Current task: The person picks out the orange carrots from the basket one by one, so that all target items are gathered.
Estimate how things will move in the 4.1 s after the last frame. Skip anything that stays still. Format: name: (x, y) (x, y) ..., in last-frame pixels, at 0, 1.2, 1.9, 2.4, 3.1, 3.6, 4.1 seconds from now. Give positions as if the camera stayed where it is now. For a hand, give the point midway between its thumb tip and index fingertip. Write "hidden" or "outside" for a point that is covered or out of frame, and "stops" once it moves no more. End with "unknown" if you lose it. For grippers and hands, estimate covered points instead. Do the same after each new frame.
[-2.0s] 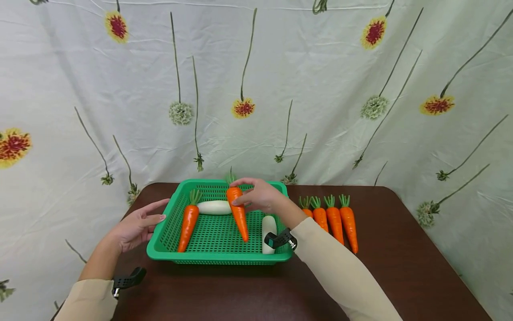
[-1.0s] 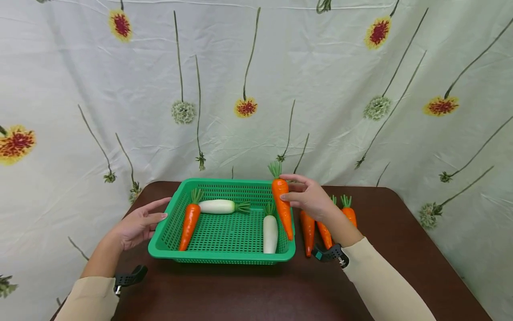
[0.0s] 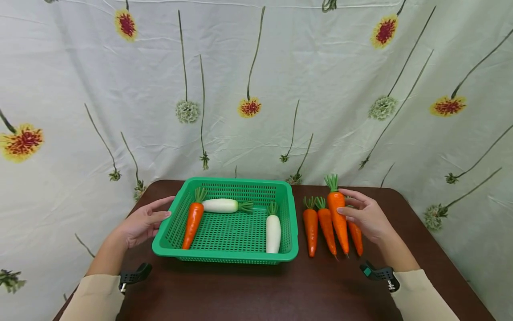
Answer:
orange carrot: (338, 219) (364, 223) (369, 225) stops
right hand: (326, 199) (354, 206) (357, 208) (356, 210) (356, 213) (358, 214) (356, 205)

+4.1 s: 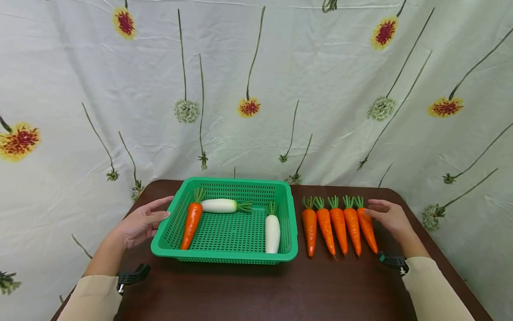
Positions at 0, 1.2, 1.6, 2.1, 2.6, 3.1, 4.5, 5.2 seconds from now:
right hand: (354, 205) (323, 203) (306, 205) (287, 207) (269, 206) (249, 204) (202, 203) (188, 206)

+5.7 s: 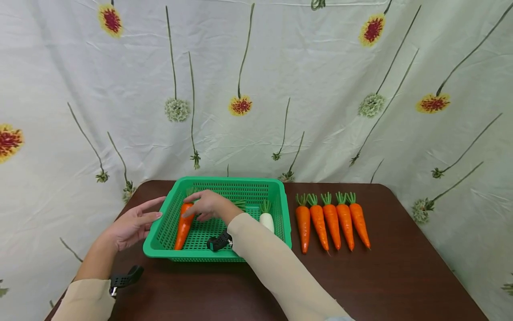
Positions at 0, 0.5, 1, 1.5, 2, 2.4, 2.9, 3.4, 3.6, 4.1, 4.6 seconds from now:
orange carrot: (184, 224) (185, 224) (185, 223) (186, 222) (188, 222) (188, 219) (196, 216) (208, 210) (216, 210) (235, 206) (250, 208)
right hand: (173, 209) (171, 210) (173, 210) (174, 209) (176, 208) (176, 203) (185, 198) (194, 193) (200, 193) (220, 188) (235, 188)

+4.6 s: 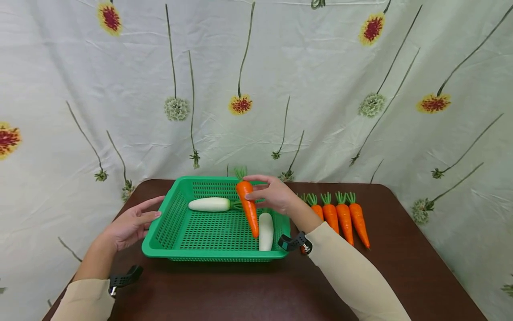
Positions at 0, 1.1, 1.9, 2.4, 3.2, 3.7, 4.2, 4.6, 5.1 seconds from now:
orange carrot: (248, 207) (291, 211) (317, 214) (332, 216) (357, 218) (368, 219) (373, 218) (373, 222) (372, 223)
right hand: (234, 188) (280, 191) (305, 194) (321, 196) (344, 198) (354, 201) (358, 203) (357, 206) (357, 209)

